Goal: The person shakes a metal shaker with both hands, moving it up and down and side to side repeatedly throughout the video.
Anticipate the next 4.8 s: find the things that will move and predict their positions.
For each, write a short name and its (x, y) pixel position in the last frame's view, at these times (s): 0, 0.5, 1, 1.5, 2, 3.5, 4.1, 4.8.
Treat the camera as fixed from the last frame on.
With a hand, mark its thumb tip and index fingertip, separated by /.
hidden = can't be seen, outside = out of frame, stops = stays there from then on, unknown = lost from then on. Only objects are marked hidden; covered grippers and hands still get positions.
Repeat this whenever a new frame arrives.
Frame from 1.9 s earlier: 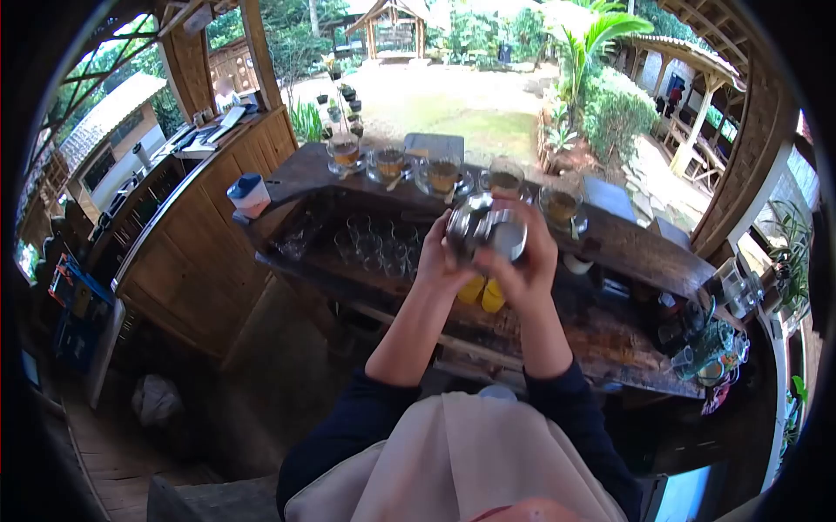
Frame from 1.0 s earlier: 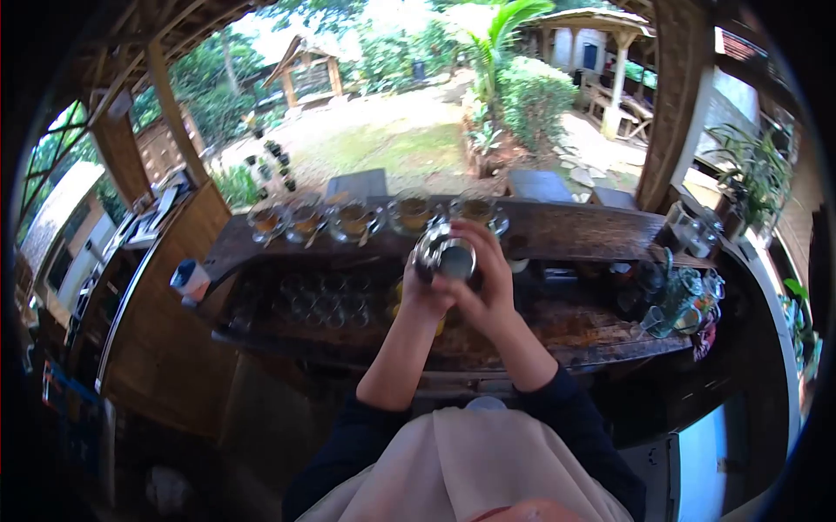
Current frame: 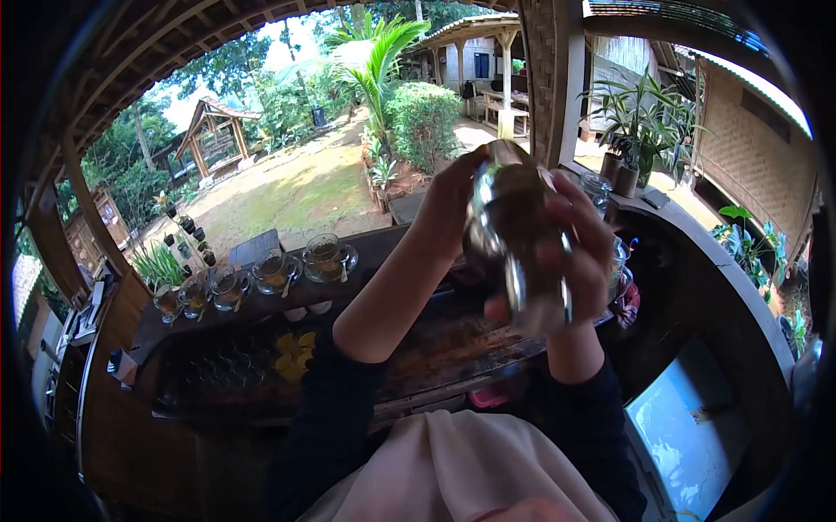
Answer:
stainless steel cocktail shaker: (517, 232) (637, 244) (635, 280) (438, 328) (252, 365) (149, 411) (162, 436) (152, 442)
left hand: (489, 167)/(511, 158) (603, 146)/(624, 141) (593, 162)/(608, 146) (380, 219)/(414, 180) (189, 287)/(218, 273) (136, 394)/(150, 376) (128, 398)/(140, 381) (118, 426)/(123, 391)
right hand: (488, 292)/(542, 242) (586, 296)/(660, 270) (607, 345)/(640, 362) (449, 396)/(440, 405) (279, 420)/(261, 429) (169, 450)/(144, 433) (173, 461)/(153, 459) (171, 468)/(152, 465)

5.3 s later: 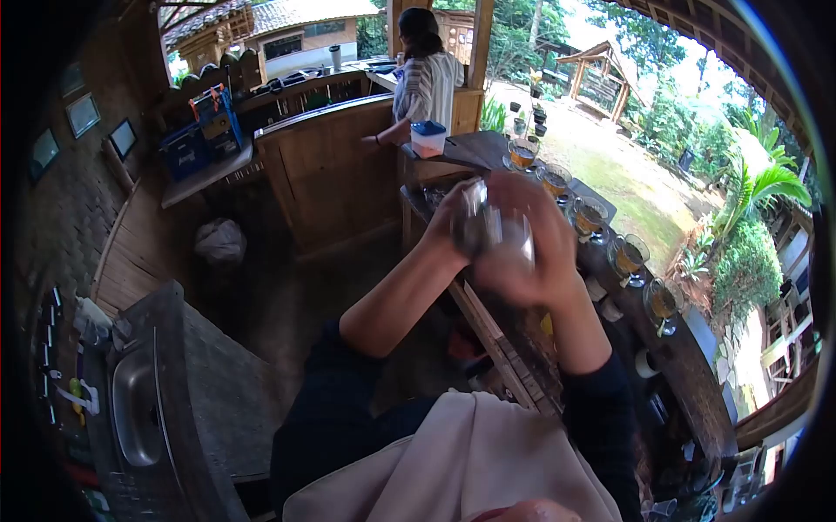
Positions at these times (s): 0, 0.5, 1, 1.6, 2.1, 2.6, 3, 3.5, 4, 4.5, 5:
stainless steel cocktail shaker: (491, 227) (512, 208) (494, 232) (476, 281) (471, 324) (597, 324) (718, 384) (773, 436) hidden hidden (775, 345)
left hand: (466, 174)/(503, 176) (492, 188)/(520, 190) (465, 196)/(496, 191) (448, 196)/(515, 196) (435, 227)/(504, 222) (571, 218)/(620, 225) (731, 273)/(746, 262) unknown
right hand: (488, 276)/(490, 248) (490, 253)/(510, 209) (467, 266)/(479, 222) (456, 317)/(461, 277) (469, 311)/(472, 281) (584, 372)/(596, 352) (691, 416)/(722, 409) (740, 454)/(743, 482) unknown

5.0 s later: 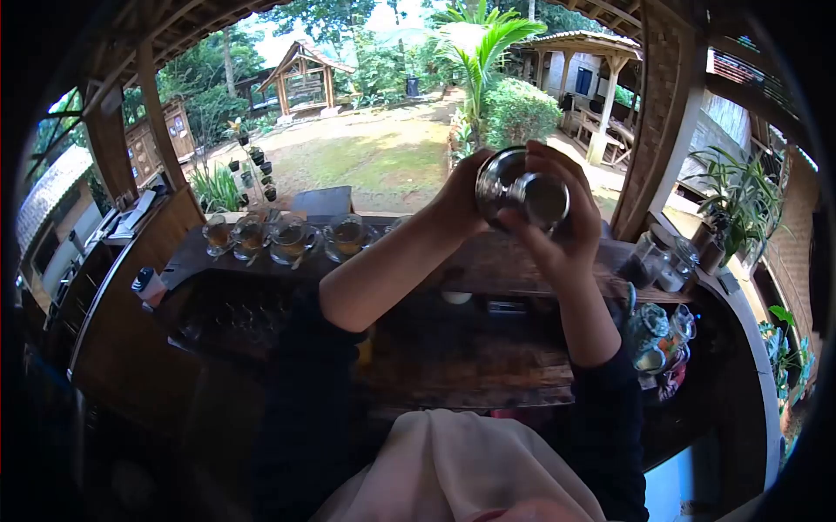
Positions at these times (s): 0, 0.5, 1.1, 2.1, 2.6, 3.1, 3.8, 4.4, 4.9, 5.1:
stainless steel cocktail shaker: (520, 192) (275, 222) (205, 291) (320, 264) (524, 245) (636, 223) (629, 284) (499, 273) (349, 284) (294, 315)
left hand: (504, 155)/(531, 164) (272, 192)/(304, 193) (201, 251)/(227, 225) (320, 191)/(361, 153) (542, 143)/(574, 134) (634, 129)/(661, 145) (655, 166)/(671, 154) (497, 183)/(537, 161) (334, 222)/(366, 225) (282, 236)/(318, 233)
right hand: (502, 231)/(523, 183) (251, 264)/(245, 225) (200, 340)/(184, 334) (293, 334)/(279, 352) (436, 320)/(488, 301) (573, 267)/(634, 252) (513, 368)/(573, 388) (441, 343)/(466, 327) (337, 328)/(324, 305) (282, 377)/(265, 372)

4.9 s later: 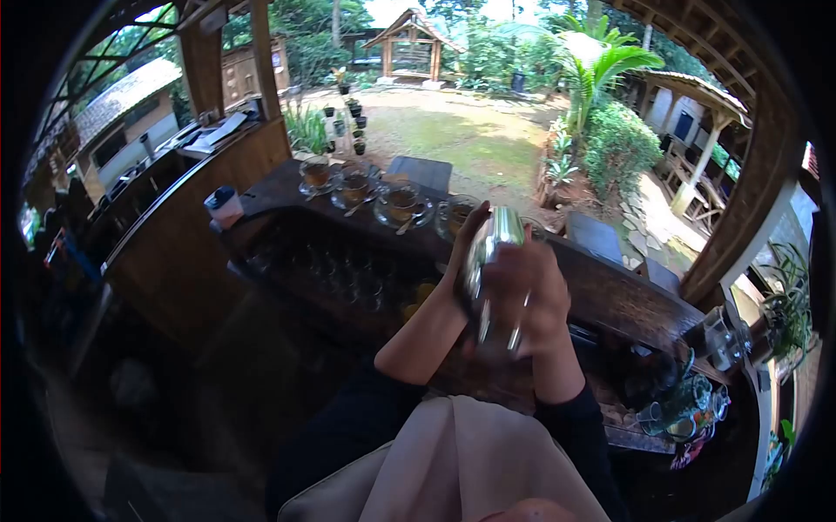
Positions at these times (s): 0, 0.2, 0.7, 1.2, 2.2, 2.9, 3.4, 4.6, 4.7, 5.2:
stainless steel cocktail shaker: (498, 279) (450, 300) (320, 299) (276, 336) (359, 311) (598, 241) (712, 257) (768, 386) (779, 331) (768, 333)
left hand: (484, 207)/(519, 222) (438, 206)/(482, 217) (279, 216)/(338, 203) (221, 256)/(261, 228) (296, 232)/(369, 210) (583, 180)/(605, 197) (699, 204)/(716, 221) (796, 284)/(803, 316) (781, 276)/(788, 296) (769, 255)/(775, 272)
right hand: (484, 324)/(486, 299) (426, 366)/(425, 363) (318, 379)/(303, 369) (274, 385)/(248, 366) (360, 409)/(349, 401) (578, 274)/(620, 228) (699, 273)/(745, 252) (712, 422)/(751, 427) (782, 335)/(799, 320) (748, 361)/(789, 350)

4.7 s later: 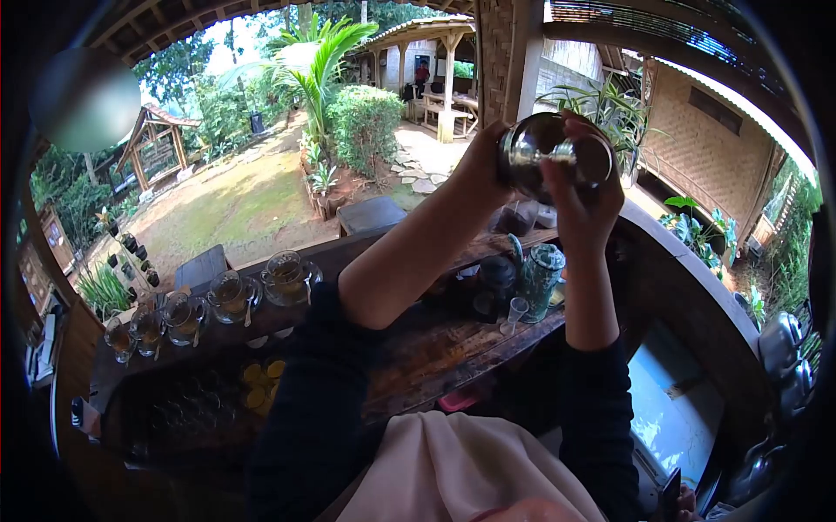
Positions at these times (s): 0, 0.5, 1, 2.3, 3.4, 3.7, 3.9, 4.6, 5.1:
stainless steel cocktail shaker: (551, 158) (532, 171) (416, 227) (204, 320) (201, 403) (199, 345) (216, 415) (215, 344) (195, 352)
left hand: (519, 114)/(544, 123) (487, 108)/(508, 116) (377, 165)/(414, 162) (193, 321)/(210, 305) (138, 350)/(170, 308) (189, 333)/(205, 312) (147, 362)/(182, 314) (195, 338)/(214, 316) (169, 331)/(188, 310)
right hand: (546, 160)/(565, 128) (512, 218)/(561, 164) (393, 260)/(414, 222) (194, 364)/(181, 336) (241, 456)/(226, 462) (200, 386)/(181, 354) (249, 457)/(244, 472) (208, 382)/(189, 346) (200, 392)/(179, 362)

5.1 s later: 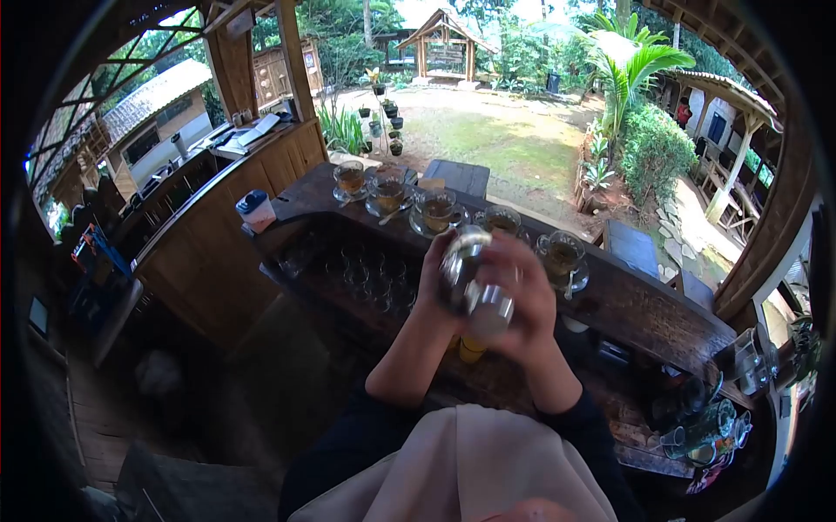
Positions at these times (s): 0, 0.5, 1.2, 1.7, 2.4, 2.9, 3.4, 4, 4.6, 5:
stainless steel cocktail shaker: (473, 277) (494, 307) (496, 362) (461, 352) (400, 311) (377, 302) (364, 291) (377, 335) (406, 278) (392, 307)
left hand: (443, 229)/(481, 229) (468, 249)/(508, 249) (451, 262)/(516, 260) (411, 268)/(472, 255) (388, 236)/(428, 231) (357, 227)/(420, 217) (354, 221)/(397, 208) (336, 249)/(394, 219) (385, 245)/(426, 241) (358, 251)/(406, 231)
right hand: (466, 327)/(470, 286) (487, 356)/(496, 325) (478, 430)/(485, 437) (449, 412)/(455, 415) (390, 360)/(374, 343) (367, 350)/(353, 344) (348, 358)/(328, 352) (347, 373)/(346, 385) (395, 330)/(395, 293) (376, 354)/(369, 344)

